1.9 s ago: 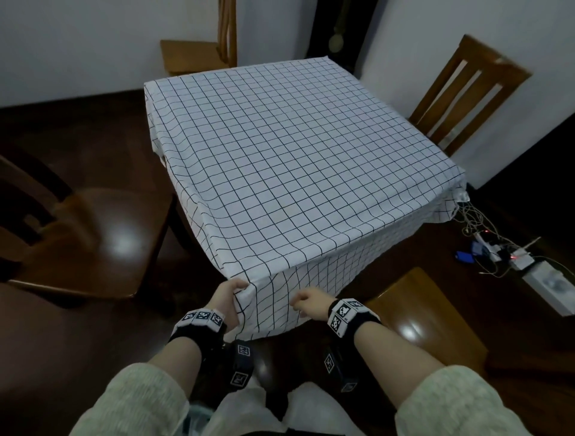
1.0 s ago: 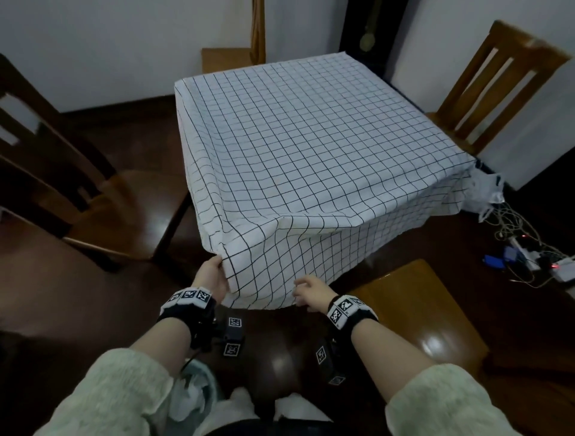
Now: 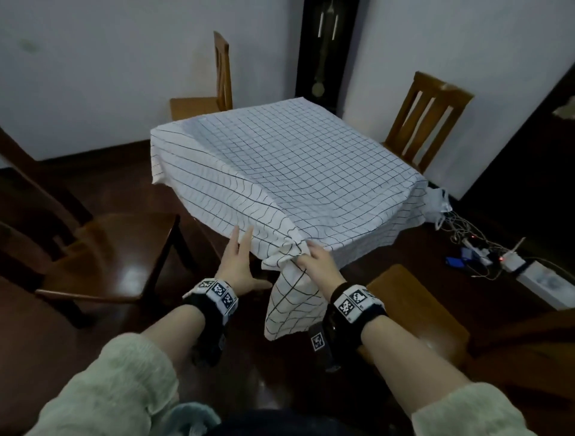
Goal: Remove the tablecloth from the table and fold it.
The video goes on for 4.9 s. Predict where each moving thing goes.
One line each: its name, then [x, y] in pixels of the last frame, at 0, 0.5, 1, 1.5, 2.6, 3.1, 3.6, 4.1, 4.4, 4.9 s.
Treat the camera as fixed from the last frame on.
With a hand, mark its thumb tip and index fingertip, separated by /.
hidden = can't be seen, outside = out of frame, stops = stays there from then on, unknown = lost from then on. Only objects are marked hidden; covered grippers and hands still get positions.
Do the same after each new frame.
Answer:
white grid-patterned tablecloth: [287, 180] [279, 193] [298, 243] [365, 326] outside outside outside outside outside outside
left hand: [271, 284]/[248, 226] [288, 285]/[291, 287] [320, 360]/[314, 366] outside [367, 372]/[371, 360] [404, 385]/[417, 380] [347, 372]/[337, 377] [348, 361]/[362, 365] [373, 385]/[376, 378] [289, 377]/[301, 371]
right hand: [290, 256]/[283, 253] [340, 289]/[337, 291] [339, 344]/[334, 304] outside [444, 406]/[445, 341] [408, 400]/[404, 347] [446, 399]/[458, 396] [450, 393]/[459, 403] [440, 391]/[455, 381] [474, 427]/[469, 417]

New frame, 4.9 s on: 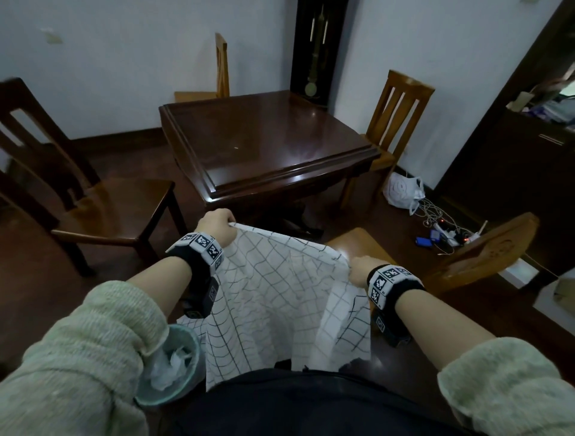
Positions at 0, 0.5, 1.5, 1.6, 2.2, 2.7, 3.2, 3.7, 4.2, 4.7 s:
white grid-patterned tablecloth: [283, 301] [296, 297] [279, 289] [274, 289] [286, 275] [300, 277] [295, 273] [297, 279] [300, 289] [298, 287]
left hand: [227, 227]/[236, 227] [214, 242]/[208, 244] [273, 179]/[278, 192] [279, 174]/[285, 186] [268, 275]/[260, 260] [302, 235]/[278, 258] [248, 254]/[240, 264] [227, 266]/[227, 275] [270, 216]/[274, 226] [275, 203]/[281, 209]
right hand: [352, 271]/[354, 272] [376, 224]/[371, 222] [279, 263]/[281, 250] [276, 254]/[280, 253] [274, 185]/[276, 197] [282, 200]/[288, 216] [314, 183]/[317, 199] [332, 175]/[331, 184] [264, 266]/[275, 263] [267, 253]/[279, 243]

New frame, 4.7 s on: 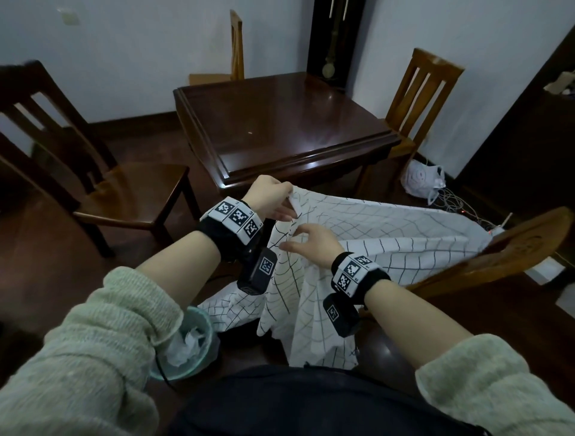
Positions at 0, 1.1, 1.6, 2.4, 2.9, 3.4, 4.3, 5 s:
white grid-patterned tablecloth: [310, 279] [296, 285] [286, 289] [297, 289] [293, 285] [294, 288] [294, 296] [297, 285]
left hand: [289, 192]/[295, 199] [292, 263]/[290, 245] [278, 208]/[270, 232] [293, 278]/[283, 232] [268, 249]/[283, 220] [287, 225]/[290, 227] [297, 236]/[301, 227] [286, 226]/[274, 248]
right hand: [279, 243]/[291, 233] [284, 208]/[309, 221] [280, 249]/[291, 235] [290, 225]/[314, 232] [303, 204]/[308, 214] [320, 204]/[319, 214] [319, 206]/[320, 207] [332, 203]/[328, 208]

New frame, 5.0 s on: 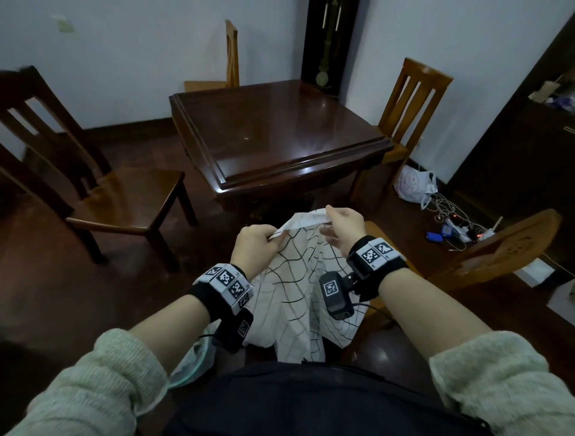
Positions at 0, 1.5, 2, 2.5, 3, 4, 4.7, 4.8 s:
white grid-patterned tablecloth: [296, 288] [292, 302] [293, 296] [292, 302] [293, 304] [296, 296] [291, 276] [294, 270]
left hand: [285, 228]/[273, 250] [289, 259]/[290, 242] [272, 225]/[259, 247] [282, 234]/[275, 249] [276, 233]/[283, 234] [271, 211]/[274, 214] [263, 169]/[268, 171] [252, 158]/[256, 159]
right hand: [330, 206]/[326, 211] [308, 223]/[314, 239] [306, 228]/[309, 242] [281, 241]/[290, 251] [285, 232]/[283, 242] [297, 241]/[305, 253] [314, 232]/[323, 236] [326, 206]/[329, 207]

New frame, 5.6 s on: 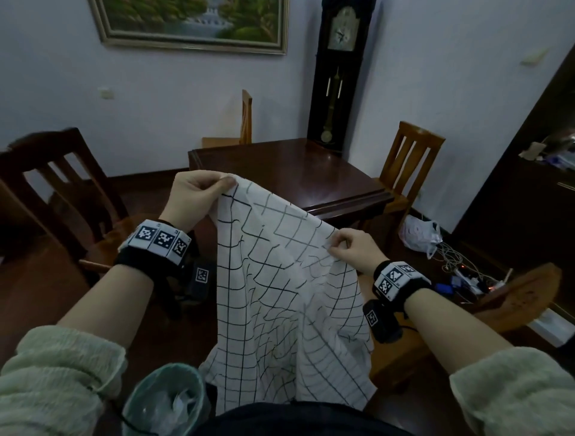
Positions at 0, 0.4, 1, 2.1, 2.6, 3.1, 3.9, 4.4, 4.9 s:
white grid-patterned tablecloth: [287, 306] [280, 306] [274, 301] [276, 303] [275, 312] [280, 305] [294, 283] [290, 281] [285, 283]
left hand: [233, 179]/[236, 177] [246, 177]/[249, 176] [222, 163]/[222, 175] [247, 161]/[248, 166] [255, 170]/[255, 173] [246, 174]/[245, 172] [241, 138]/[243, 137] [238, 135]/[244, 137] [232, 137]/[233, 133]
right hand: [329, 249]/[332, 248] [333, 262]/[335, 239] [365, 284]/[366, 291] [280, 278]/[283, 278] [260, 291]/[267, 283] [323, 252]/[328, 252] [339, 226]/[345, 228] [342, 238]/[343, 238] [335, 243]/[365, 239]

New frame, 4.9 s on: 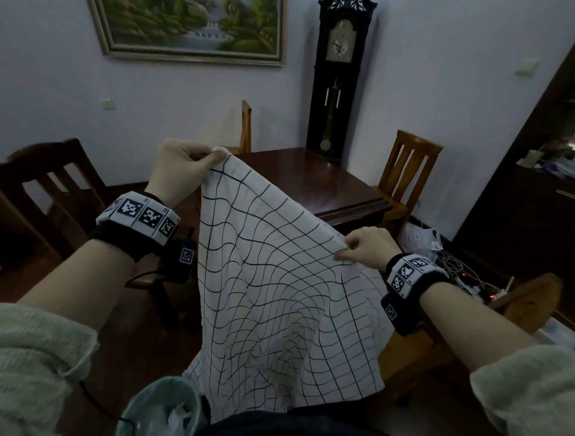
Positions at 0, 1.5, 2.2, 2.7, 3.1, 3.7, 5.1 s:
white grid-patterned tablecloth: [279, 297] [277, 292] [293, 336] [299, 338] [281, 318] [277, 302] [270, 303]
left hand: [225, 151]/[226, 146] [219, 141]/[222, 139] [306, 241]/[300, 248] [302, 240]/[293, 245] [273, 205]/[268, 209] [238, 189]/[238, 194] [178, 213]/[184, 222]
right hand: [330, 255]/[360, 251] [348, 243]/[345, 247] [296, 232]/[294, 236] [306, 252]/[305, 243] [347, 298]/[358, 306] [383, 298]/[382, 304] [400, 299]/[400, 302]

